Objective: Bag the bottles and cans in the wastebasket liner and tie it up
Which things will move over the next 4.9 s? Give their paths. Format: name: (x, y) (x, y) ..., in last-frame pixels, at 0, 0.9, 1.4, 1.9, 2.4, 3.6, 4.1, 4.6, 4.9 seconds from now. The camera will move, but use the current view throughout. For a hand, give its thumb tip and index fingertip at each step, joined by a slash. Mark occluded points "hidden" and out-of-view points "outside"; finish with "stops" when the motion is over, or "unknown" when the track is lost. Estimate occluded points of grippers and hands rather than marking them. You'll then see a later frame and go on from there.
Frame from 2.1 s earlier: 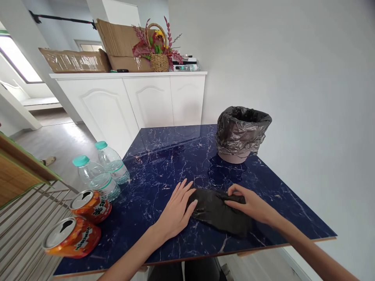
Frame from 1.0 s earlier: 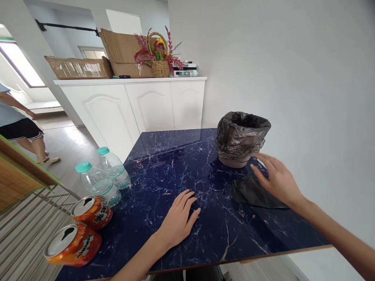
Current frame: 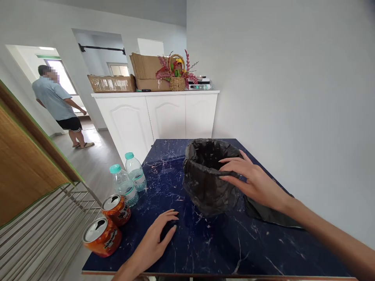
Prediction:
mauve plastic wastebasket: (211, 180) (202, 185) stops
black wastebasket liner: (212, 176) (202, 182) stops
clear bottle with teal cap: (136, 173) (136, 173) (136, 173) (136, 173) (136, 173) (136, 169) (185, 139) (194, 169) (192, 173)
left hand: (176, 228)/(180, 220) (168, 222)/(172, 219) (167, 220)/(171, 217) (167, 219)/(171, 218) (168, 219)/(171, 219) (137, 153)/(133, 150) (178, 124)/(174, 113) (197, 162)/(195, 160) (156, 147)/(154, 145)
right hand: (223, 179)/(219, 177) (227, 219)/(225, 210) (224, 221)/(221, 220) stops

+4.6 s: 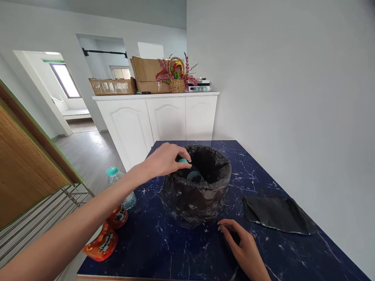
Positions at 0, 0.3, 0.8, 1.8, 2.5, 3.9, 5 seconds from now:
clear bottle with teal cap: (122, 190) (122, 190) (120, 159) (190, 182) stops
orange soda can: (118, 217) (118, 217) (118, 217) (118, 217) (161, 149) (196, 164) (196, 164)
orange soda can: (101, 244) (101, 244) (101, 244) (101, 244) (101, 244) (139, 162) (202, 176)
left hand: (193, 165)/(191, 163) (152, 150)/(150, 148) (116, 153)/(113, 147) (138, 179)/(136, 172) (160, 152)/(151, 128) (138, 172)/(122, 149) (161, 179)/(175, 200)
right hand: (222, 227)/(218, 225) (222, 228)/(218, 226) (221, 228)/(218, 226) (223, 229)/(219, 227) (222, 229)/(219, 227) (222, 228)/(218, 227) (234, 183)/(223, 187)

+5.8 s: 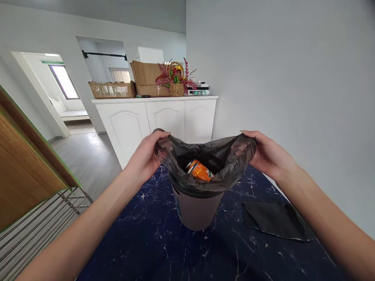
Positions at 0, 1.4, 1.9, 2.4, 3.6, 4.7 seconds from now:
black wastebasket liner: (203, 165) (206, 146) (146, 102) (93, 243) outside (133, 273)
left hand: (173, 135)/(162, 140) (184, 91)/(167, 99) unknown
right hand: (240, 133)/(242, 139) (240, 104)/(243, 112) (262, 16)/(273, 23) (191, 156)/(209, 156) (206, 208)/(202, 203) (186, 196)/(174, 210)

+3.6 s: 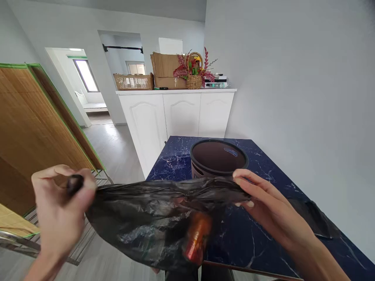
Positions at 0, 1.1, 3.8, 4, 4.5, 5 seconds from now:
black wastebasket liner: (164, 222) (176, 219) (185, 241) (190, 245) (185, 241) (182, 235)
right hand: (239, 178)/(232, 176) (219, 169)/(206, 180) unknown

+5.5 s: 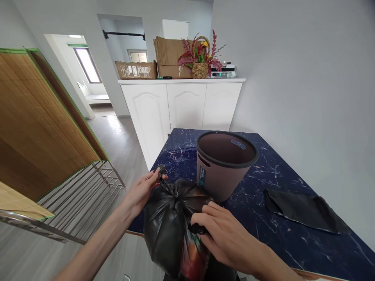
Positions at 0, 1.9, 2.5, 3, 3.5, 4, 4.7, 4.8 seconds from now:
black wastebasket liner: (178, 226) (303, 160) (278, 164) (278, 168) stops
left hand: (164, 169)/(167, 177) (177, 179)/(176, 184) (177, 180)/(176, 184) (177, 181)/(176, 184) (182, 192)/(182, 196) (182, 192)/(181, 195) stops
right hand: (205, 229)/(193, 228) (315, 138)/(316, 150) (299, 143)/(300, 144) (297, 156)/(297, 161) (240, 205)/(237, 211) (243, 204)/(239, 210) stops

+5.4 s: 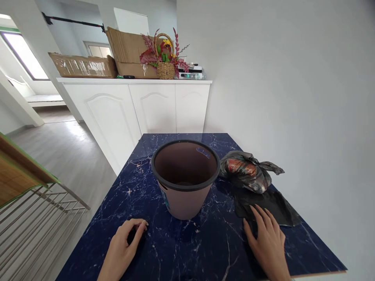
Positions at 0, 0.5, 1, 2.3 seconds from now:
folded black trash bag: (267, 208) (227, 244) (145, 259) outside
left hand: (145, 225)/(146, 224) (152, 237)/(159, 232) (132, 262)/(136, 272) outside/(1, 251)
right hand: (246, 221)/(248, 208) (240, 236)/(241, 248) (174, 271)/(185, 237) (110, 262)/(120, 261)

